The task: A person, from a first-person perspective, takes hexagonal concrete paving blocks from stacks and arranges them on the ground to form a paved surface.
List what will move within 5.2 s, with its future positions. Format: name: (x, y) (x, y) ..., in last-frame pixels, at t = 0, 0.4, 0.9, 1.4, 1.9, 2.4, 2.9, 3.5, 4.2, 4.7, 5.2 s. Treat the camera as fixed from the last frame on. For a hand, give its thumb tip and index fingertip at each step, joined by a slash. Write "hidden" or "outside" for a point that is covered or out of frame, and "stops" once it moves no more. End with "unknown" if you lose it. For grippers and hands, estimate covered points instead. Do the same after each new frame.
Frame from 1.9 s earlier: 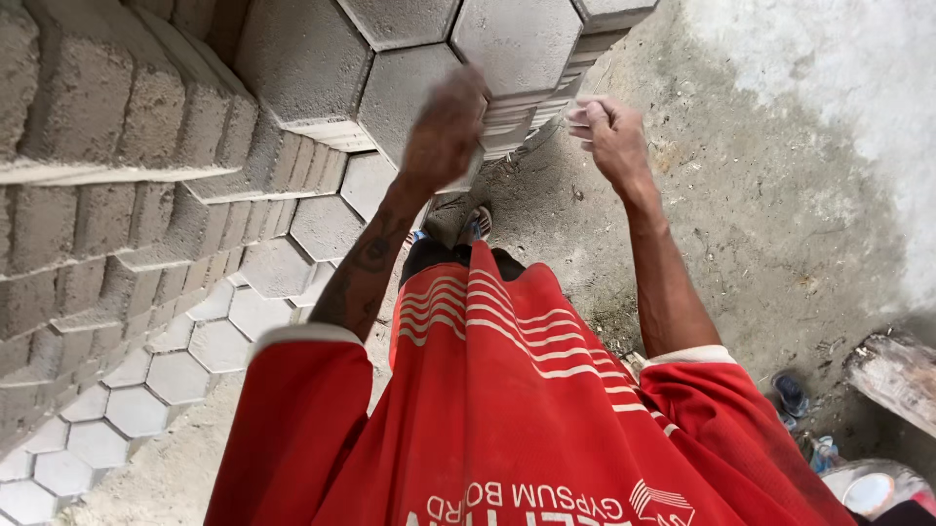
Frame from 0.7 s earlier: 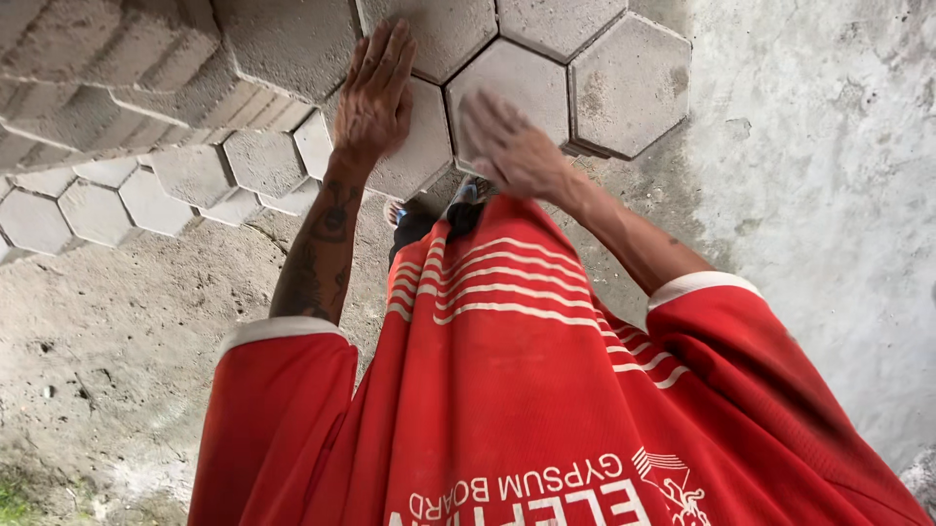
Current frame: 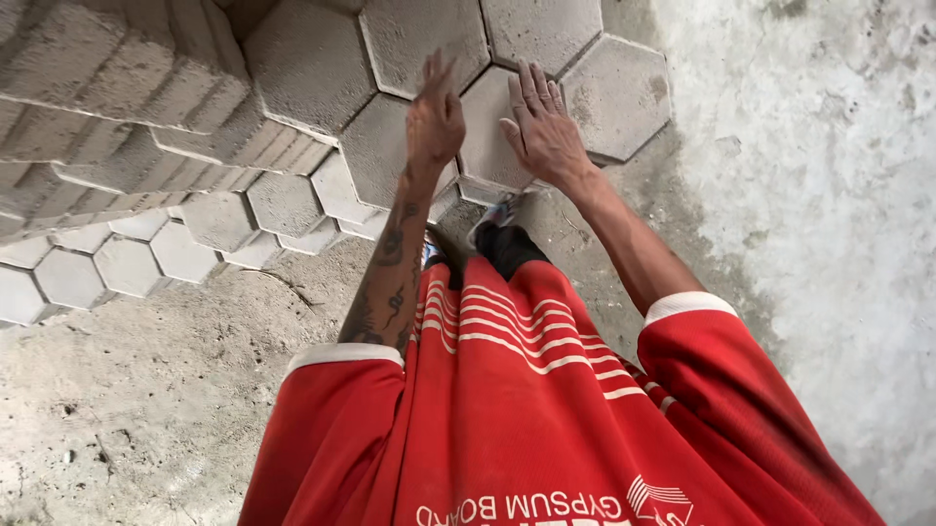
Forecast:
left hand: (444, 95)/(456, 53) (467, 62)/(468, 24) (489, 43)/(484, 7) outside outside outside (505, 26)/outside (453, 143)/(447, 112) (456, 158)/(449, 115) stops
right hand: (501, 124)/(511, 75) (516, 55)/(553, 0) (538, 46)/outside outside outside outside (559, 44)/outside (540, 88)/(553, 38) (500, 67)/(511, 62) (509, 89)/(506, 75) (559, 116)/(520, 92)

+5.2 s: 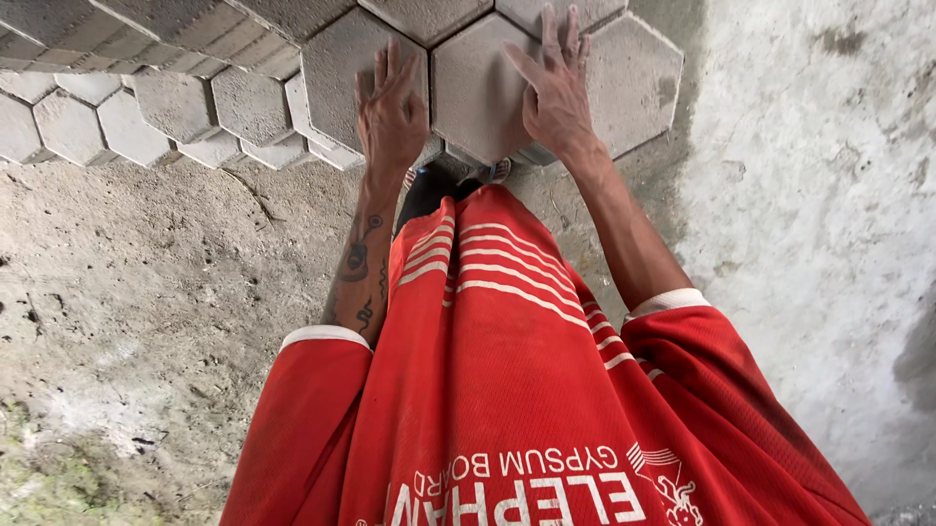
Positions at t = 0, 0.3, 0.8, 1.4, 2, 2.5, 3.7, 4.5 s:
left hand: (412, 98)/(417, 52) (410, 94)/(415, 51) (320, 97)/(330, 59) (310, 104)/(323, 90) (313, 111)/(318, 81) (265, 94)/(280, 78) outside outside
right hand: (541, 87)/(503, 45) (527, 91)/(508, 111) (480, 119)/(421, 53) (366, 156)/(378, 143) (390, 140)/(406, 139) (341, 134)/(389, 130) outside outside

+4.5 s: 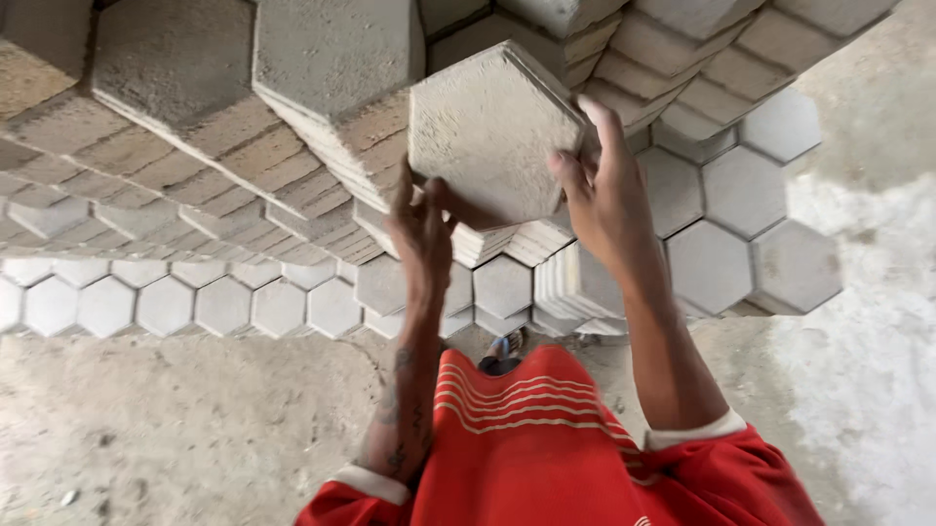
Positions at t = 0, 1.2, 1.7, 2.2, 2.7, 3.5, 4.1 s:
gray hexagonal concrete paver: (491, 137) (509, 288) (512, 282) (514, 276) (514, 279) (514, 283) (506, 292)
left hand: (438, 178)/(407, 151) (487, 282)/(482, 269) (480, 288)/(484, 289) (483, 284)/(484, 287) (490, 285)/(486, 271) (500, 300)/(496, 301) (478, 321)/(476, 324)
right hand: (554, 152)/(578, 99) (521, 299)/(536, 300) (528, 309)/(519, 310) (534, 297)/(523, 307) (532, 309)/(527, 309) (525, 295)/(526, 304) (529, 299)/(535, 296)

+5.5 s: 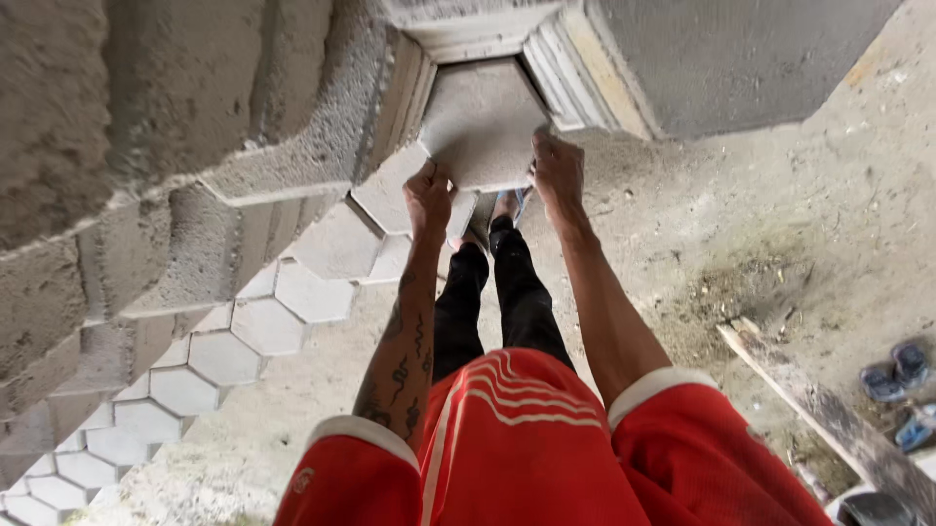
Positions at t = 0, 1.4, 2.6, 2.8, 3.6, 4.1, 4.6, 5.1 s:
gray hexagonal concrete paver: (484, 126) (486, 71) stops
gray hexagonal concrete paver: hidden hidden hidden hidden outside (500, 223) (489, 137) (488, 117)
left hand: (445, 169)/(454, 172) (414, 303)/(414, 273) unknown
right hand: (535, 136)/(529, 157) (535, 288)/(526, 264) unknown

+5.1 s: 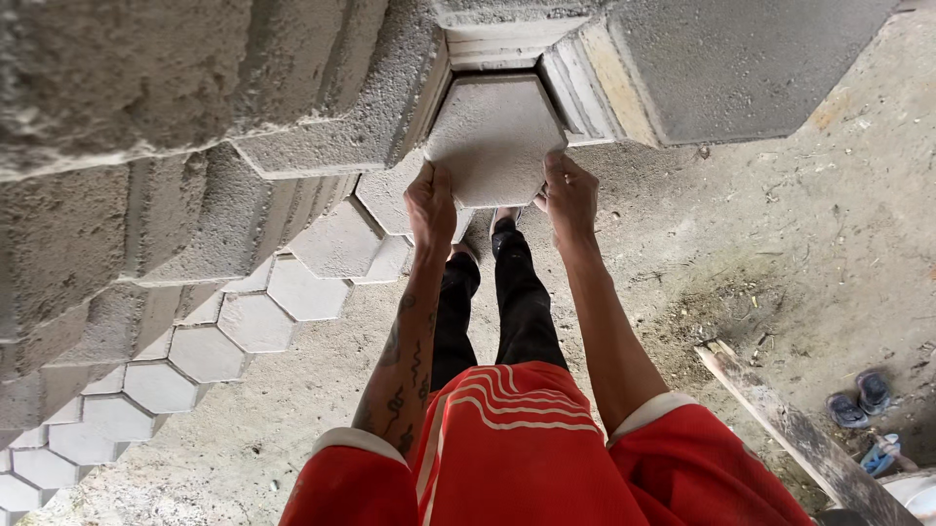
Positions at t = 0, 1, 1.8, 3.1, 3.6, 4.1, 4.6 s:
gray hexagonal concrete paver: (494, 142) (529, 190) (511, 193) (498, 171) (514, 186) (504, 262) (504, 262)
left hand: (440, 168)/(451, 189) (459, 201)/(432, 174) (456, 228)/(450, 216) (443, 180)/(456, 191) (442, 179)/(452, 192) (448, 286)/(445, 270) (249, 423)/(248, 317)
right hand: (550, 159)/(542, 157) (543, 203)/(564, 172) (547, 179)/(560, 162) (561, 147)/(545, 174) (562, 150)/(547, 182) (547, 244)/(546, 235) (540, 200)/(528, 144)

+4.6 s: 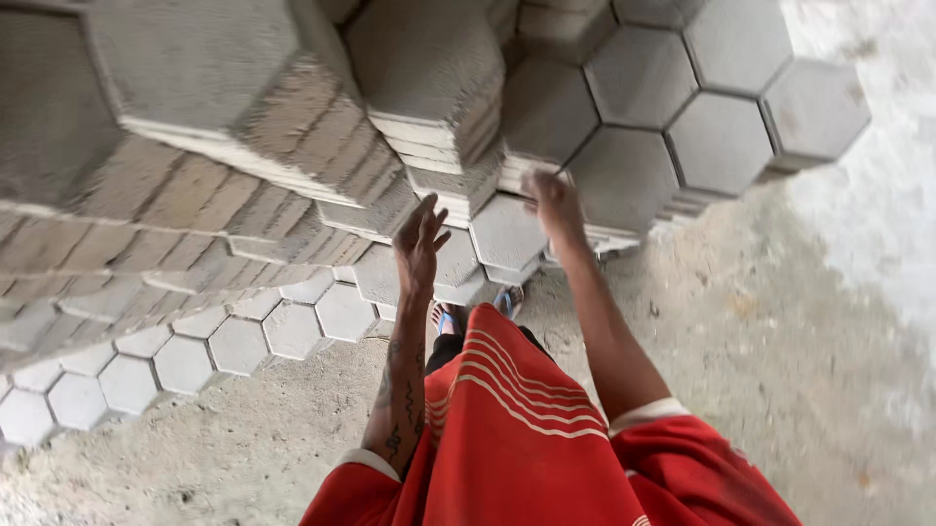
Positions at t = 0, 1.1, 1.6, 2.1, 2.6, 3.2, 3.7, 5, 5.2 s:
gray hexagonal concrete paver: (424, 56) (447, 90) (474, 134) (514, 252) (519, 233) (519, 224) (517, 224) (490, 219) (490, 219)
gray hexagonal concrete paver: hidden hidden hidden hidden hidden hidden hidden (428, 87) (440, 107)
left hand: (431, 211)/(432, 193) (414, 142)/(398, 127) (425, 182)/(394, 151) (467, 271)/(453, 247) (493, 236)/(482, 214) (480, 228)/(487, 239) (478, 231)/(484, 240) (422, 173)/(413, 156) (428, 167)/(404, 154)
right hand: (530, 175)/(530, 173) (476, 46)/(491, 16) (527, 138)/(550, 98) (551, 259)/(564, 239) (545, 239)/(560, 233) (552, 238)/(540, 247) (549, 237)/(539, 246) (485, 87)/(485, 109) (495, 154)/(492, 171)

